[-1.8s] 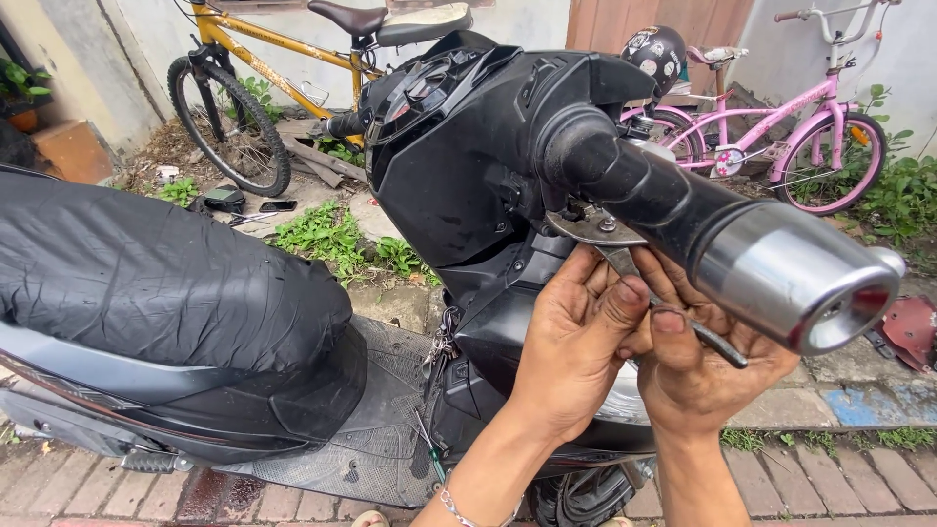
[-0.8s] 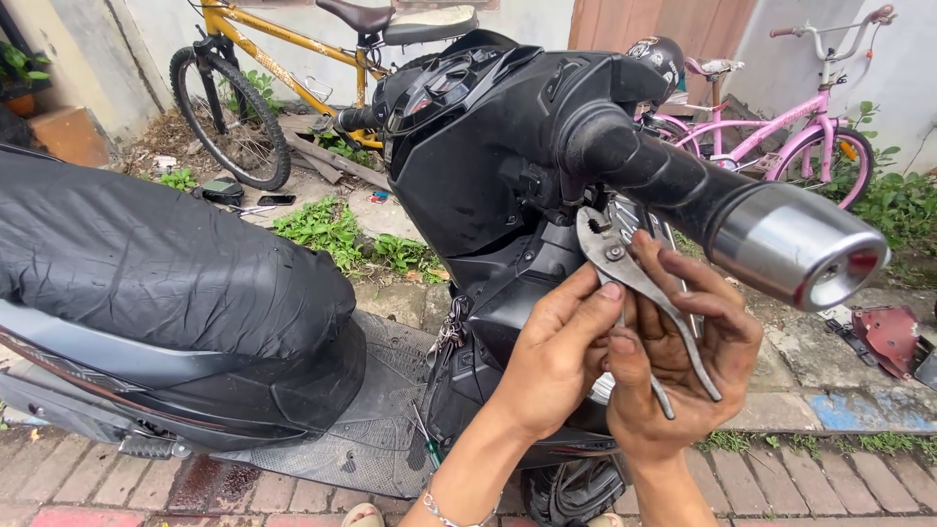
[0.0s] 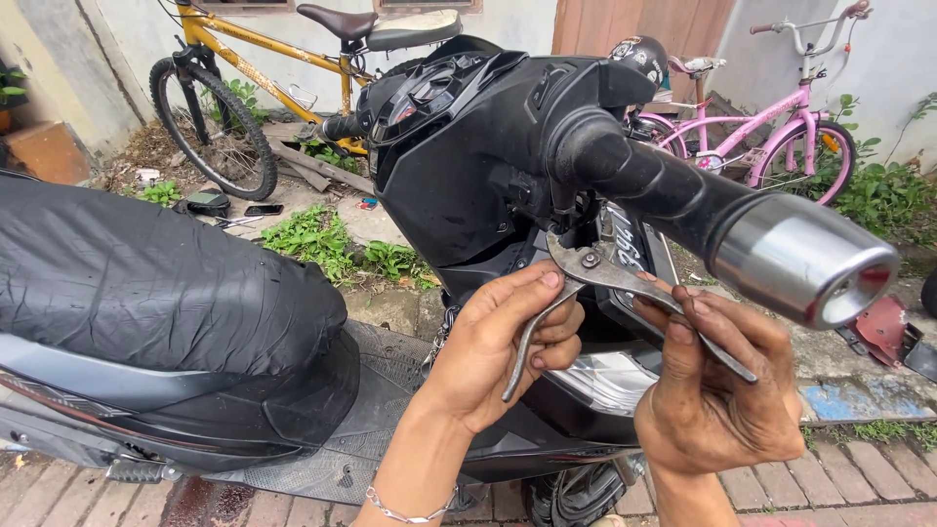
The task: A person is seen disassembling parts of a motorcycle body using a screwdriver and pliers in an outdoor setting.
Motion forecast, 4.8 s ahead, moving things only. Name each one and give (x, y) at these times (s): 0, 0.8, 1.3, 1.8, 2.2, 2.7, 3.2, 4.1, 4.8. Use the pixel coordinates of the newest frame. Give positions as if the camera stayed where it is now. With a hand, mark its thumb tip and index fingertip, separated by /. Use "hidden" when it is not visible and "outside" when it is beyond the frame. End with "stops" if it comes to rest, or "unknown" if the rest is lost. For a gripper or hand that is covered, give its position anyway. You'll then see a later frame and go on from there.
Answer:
metal slip-joint pliers: (608, 290) (561, 280) (550, 273) (541, 268) (537, 269) (543, 259) (540, 255) (548, 252) (570, 251)
left hand: (562, 280)/(534, 310) (521, 286)/(571, 301) (521, 282)/(558, 297) (518, 272)/(544, 291) (519, 271)/(483, 309) (535, 257)/(509, 299) (539, 226)/(538, 283) (528, 202)/(544, 276) (553, 212)/(554, 268)
right hand: (690, 316)/(697, 310) (616, 330)/(626, 331) (583, 333)/(595, 333) (524, 384)/(591, 324) (467, 357)/(578, 316) (446, 370)/(583, 311) (464, 338)/(583, 301) (494, 305)/(594, 299) (522, 307)/(634, 297)

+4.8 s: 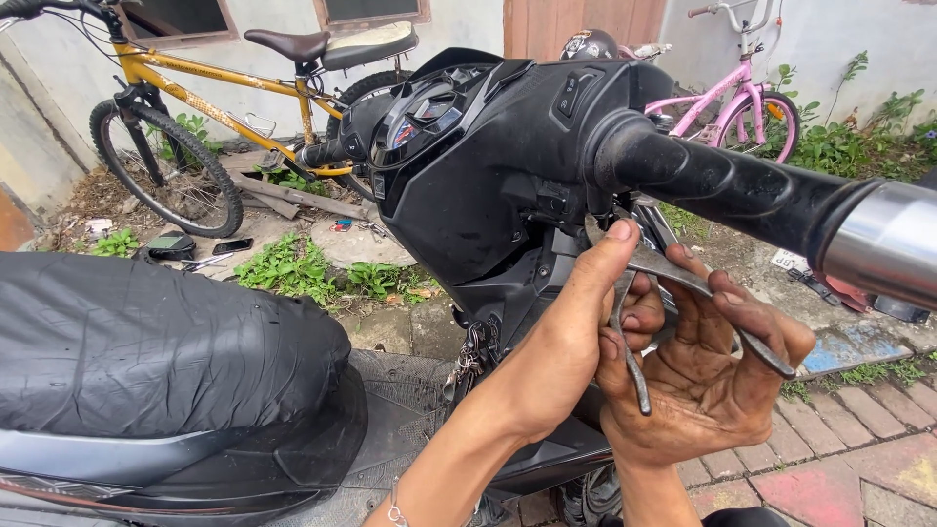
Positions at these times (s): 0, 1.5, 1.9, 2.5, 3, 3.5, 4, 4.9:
metal slip-joint pliers: (649, 269) hidden hidden (555, 484) (617, 305) (608, 288) (610, 288) (618, 286)
right hand: (602, 334)/(724, 309) (589, 220)/(613, 213) (593, 218)/(608, 206) (603, 517)/(586, 476) (688, 368)/(637, 325) (659, 359)/(622, 311) (633, 401)/(617, 301) (555, 374)/(678, 341)

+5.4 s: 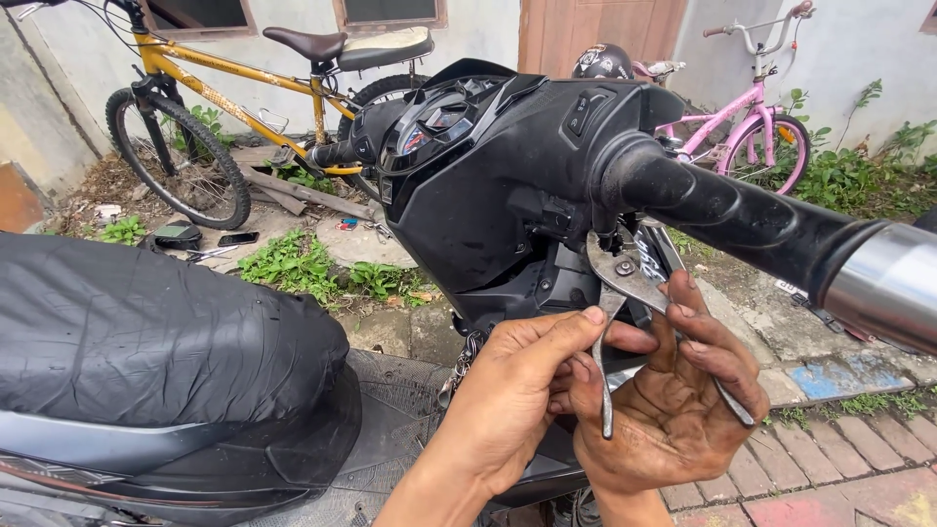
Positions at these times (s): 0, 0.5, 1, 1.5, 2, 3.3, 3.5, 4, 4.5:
metal slip-joint pliers: (635, 297) (652, 292) (666, 288) (678, 285) (683, 281) (659, 301) (660, 299) (677, 289) (677, 306)
left hand: (598, 311)/(638, 343) (615, 304)/(670, 340) (636, 307)/(683, 339) (670, 306)/(720, 336) (692, 309)/(741, 328) (629, 310)/(638, 370) (634, 309)/(639, 366) (657, 302)/(667, 354) (678, 326)/(696, 360)
right hand: (597, 366)/(695, 357) (614, 362)/(725, 353) (636, 373)/(752, 348) (672, 356)/(759, 330) (691, 352)/(767, 323) (619, 383)/(725, 364) (620, 388)/(729, 363) (662, 368)/(747, 339) (728, 375)/(745, 363)

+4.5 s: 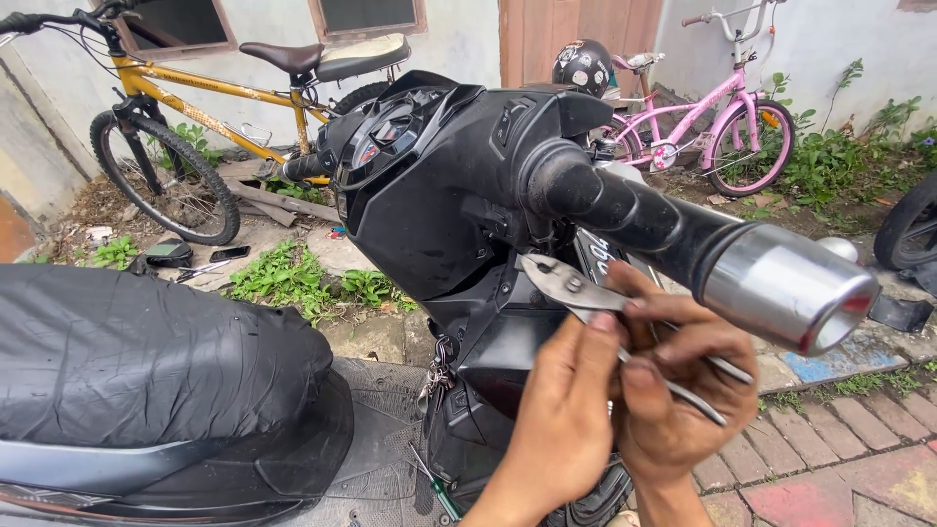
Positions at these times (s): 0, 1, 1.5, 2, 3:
left hand: (605, 323)/(627, 354) (591, 310)/(595, 363) (583, 302)/(579, 346) (584, 300)/(585, 352) (580, 292)/(576, 348)
right hand: (639, 368)/(663, 356) (704, 377)/(690, 357) (694, 354)/(678, 335) (699, 375)/(687, 333) (560, 388)/(682, 332)

